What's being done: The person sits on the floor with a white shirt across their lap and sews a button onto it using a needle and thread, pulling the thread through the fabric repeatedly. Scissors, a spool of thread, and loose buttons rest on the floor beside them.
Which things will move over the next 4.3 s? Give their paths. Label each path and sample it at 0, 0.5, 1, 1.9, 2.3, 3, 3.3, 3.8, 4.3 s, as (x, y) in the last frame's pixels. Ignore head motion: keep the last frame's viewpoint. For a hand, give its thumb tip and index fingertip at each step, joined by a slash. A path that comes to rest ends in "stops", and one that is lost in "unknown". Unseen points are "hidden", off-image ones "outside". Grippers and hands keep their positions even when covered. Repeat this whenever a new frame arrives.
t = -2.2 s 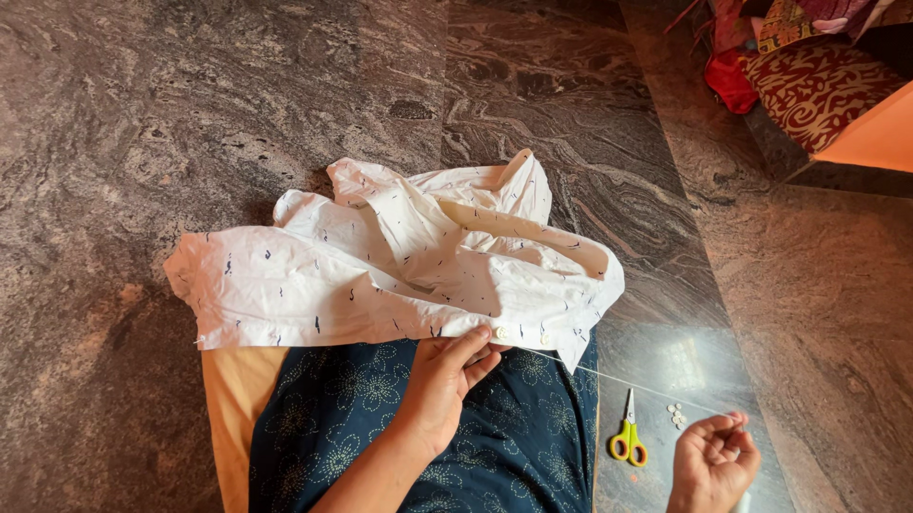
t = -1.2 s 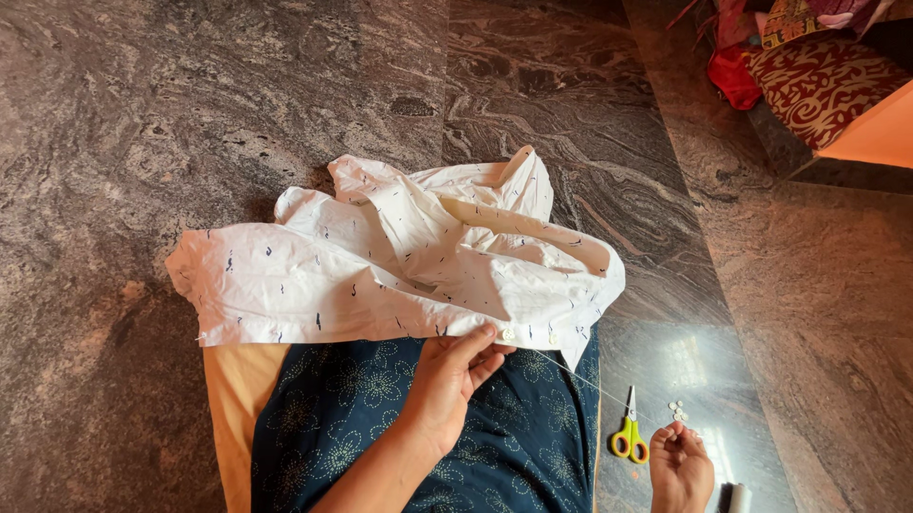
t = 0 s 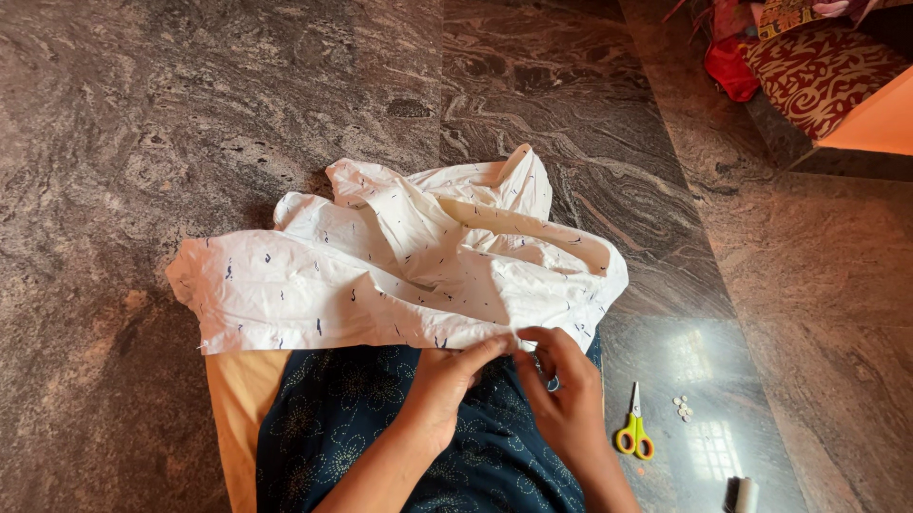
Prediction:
needle with white thread: (516, 349) (498, 366) (507, 358) (505, 361) (506, 359) (505, 355) (508, 347) (521, 360) (757, 366)
left hand: (498, 344)/(499, 339) (498, 346)/(497, 341) (502, 347)/(493, 320) (493, 349)/(490, 338) (496, 350)/(491, 336) (494, 345)/(489, 324) (498, 346)/(498, 336) (515, 361)/(510, 363) (498, 346)/(494, 350)
right hand: (524, 358)/(526, 341) (508, 371)/(499, 367) (514, 359)/(508, 345) (511, 362)/(506, 346) (513, 360)/(508, 340) (545, 369)/(548, 370) (513, 358)/(518, 344) (538, 368)/(536, 372) (788, 367)/(780, 379)

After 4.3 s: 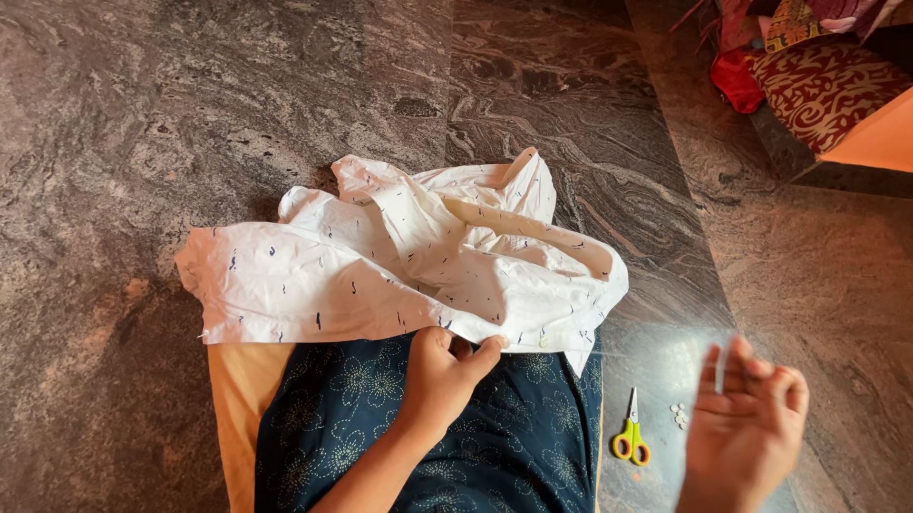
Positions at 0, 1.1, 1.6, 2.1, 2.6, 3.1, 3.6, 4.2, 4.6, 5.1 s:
needle with white thread: (756, 372) (587, 354) (519, 350) (515, 346) (515, 350) (511, 342) (510, 341) (512, 350) (500, 355) (504, 358)
left hand: (499, 345)/(495, 350) (500, 340)/(476, 368) (500, 340)/(487, 362) (502, 339)/(494, 357) (508, 344)/(494, 359) (501, 341)/(499, 342) (496, 337)/(497, 339) (497, 336)/(500, 340) (496, 340)/(502, 347) (503, 344)/(511, 351)
right hand: (787, 374)/(778, 385) (589, 364)/(588, 355) (526, 363)/(531, 347) (521, 359)/(525, 343) (516, 358)/(525, 348) (521, 345)/(527, 333) (515, 349)/(528, 331) (494, 397)/(493, 389) (499, 355)/(487, 336) (501, 356)/(494, 337)

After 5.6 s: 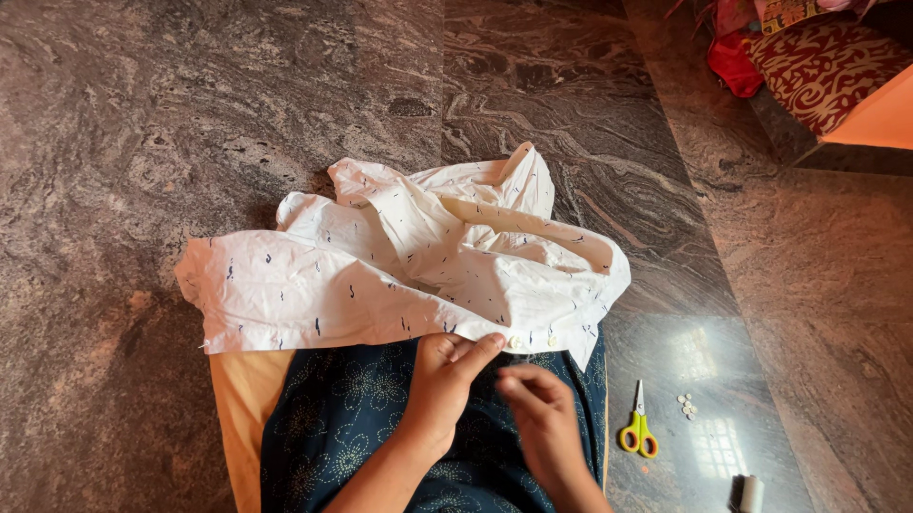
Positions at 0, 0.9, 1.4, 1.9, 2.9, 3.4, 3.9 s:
needle with white thread: (501, 373) (709, 404) (696, 414) (687, 422) (523, 361) (502, 378) (510, 359)
left hand: (495, 339)/(500, 352) (488, 327)/(496, 328) (488, 327)/(492, 322) (492, 333)/(492, 324) (497, 343)/(497, 329) stops
right hand: (511, 383)/(507, 375) (721, 413)/(721, 407) (721, 415)/(714, 414) (710, 416)/(707, 416) (526, 369)/(528, 360) (509, 381)/(505, 376) (513, 361)/(508, 354)

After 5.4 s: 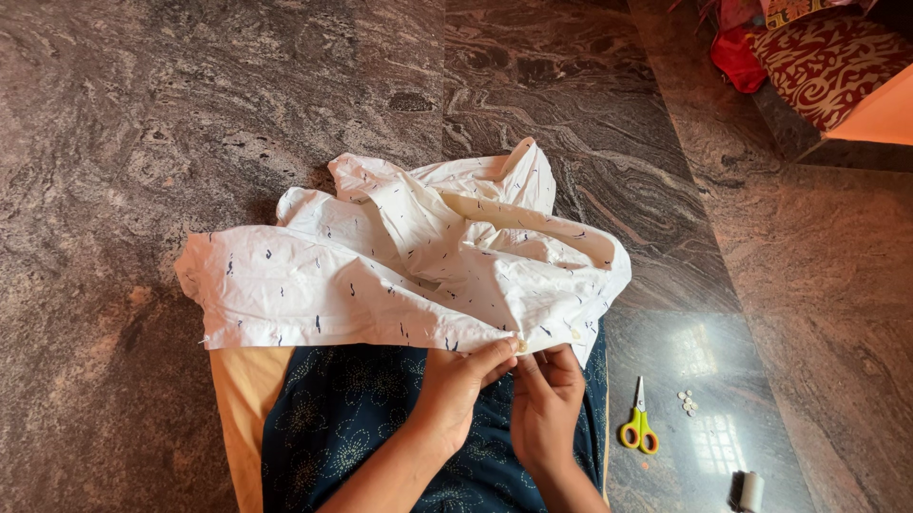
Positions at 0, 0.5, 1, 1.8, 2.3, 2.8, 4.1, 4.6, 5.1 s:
needle with white thread: (524, 353) (525, 355) (527, 364) (525, 361) (523, 359) (616, 333) (576, 335) (516, 332) (507, 332)
left hand: (508, 342)/(505, 328) (507, 348)/(498, 326) (511, 357)/(499, 330) (513, 351)/(506, 326) (516, 360)/(507, 339) (483, 326)/(476, 314) (485, 320)/(487, 322) (485, 319)/(490, 323) (488, 321)/(484, 341)
right hand: (526, 354)/(530, 336) (531, 370)/(543, 354) (540, 372)/(539, 368) (530, 369)/(543, 353) (533, 361)/(535, 365) (659, 345)/(664, 341) (594, 352)/(588, 331) (534, 349)/(527, 329) (530, 356)/(517, 330)

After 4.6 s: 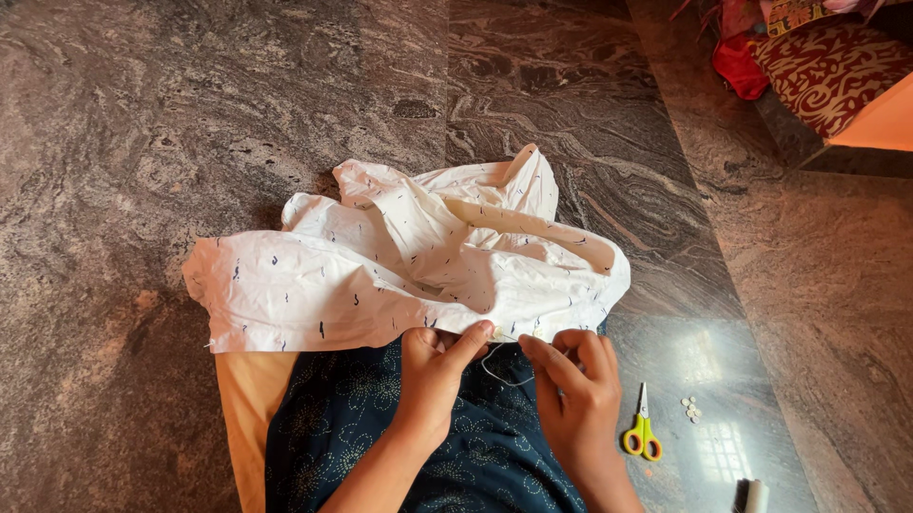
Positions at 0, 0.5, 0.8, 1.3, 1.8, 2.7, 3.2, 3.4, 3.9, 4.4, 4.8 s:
needle with white thread: (515, 339) (506, 339) (504, 339) (505, 341) (524, 346) (522, 351) (517, 345) (514, 344) (511, 344) (515, 348) (521, 357)
left hand: (485, 326)/(490, 330) (489, 329)/(484, 348) (492, 332)/(483, 356) (497, 336)/(492, 352) (495, 333)/(493, 340) (497, 336)/(493, 346) (501, 338)/(494, 345) (499, 337)/(495, 342) (503, 340)/(495, 347) (508, 344)/(506, 351) (506, 346)/(512, 353)
right hand: (533, 356)/(526, 337) (529, 363)/(516, 337) (527, 365)/(514, 339) (522, 359)/(513, 340) (536, 349)/(538, 340) (534, 361)/(534, 349) (528, 361)/(526, 346) (527, 360)/(523, 345) (526, 360)/(520, 345) (522, 354)/(527, 344) (533, 357)/(544, 348)

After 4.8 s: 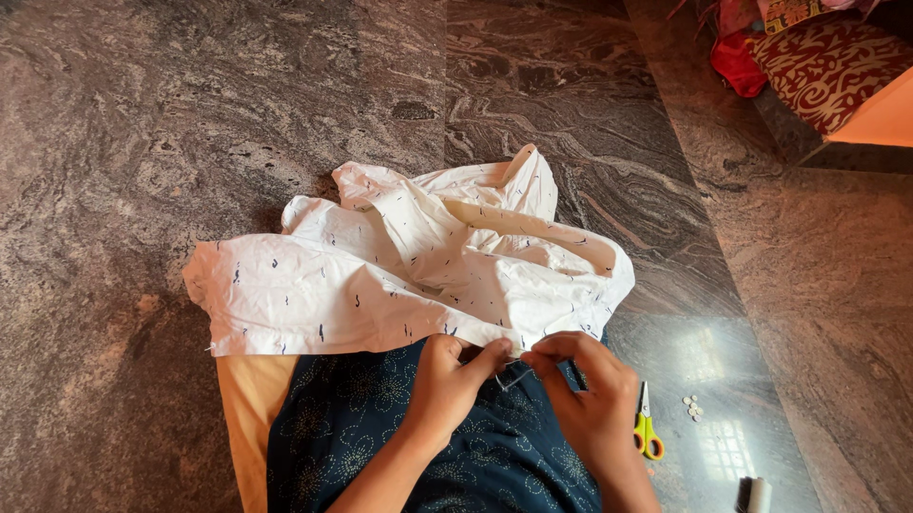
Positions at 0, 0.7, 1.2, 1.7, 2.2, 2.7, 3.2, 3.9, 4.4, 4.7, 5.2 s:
needle with white thread: (522, 356) (522, 347) (518, 343) (512, 342) (516, 354) (614, 357) (564, 378) (523, 359) (525, 361) (525, 365) (649, 365)
left hand: (507, 345)/(513, 352) (501, 333)/(512, 341) (498, 335)/(510, 340) (499, 334)/(509, 339) (511, 339)/(510, 334) (500, 337)/(502, 336) (498, 336)/(505, 342) (503, 341)/(510, 345) (506, 348)/(508, 345) (507, 352)/(509, 349) (499, 336)/(500, 331)
right hand: (534, 357)/(545, 348) (531, 354)/(532, 339) (526, 354)/(524, 338) (512, 367)/(514, 343) (519, 364)/(522, 353) (639, 361)/(632, 353) (578, 380)/(570, 372) (527, 357)/(520, 340) (522, 358)/(520, 342) (523, 364)/(520, 349) (656, 380)/(650, 377)

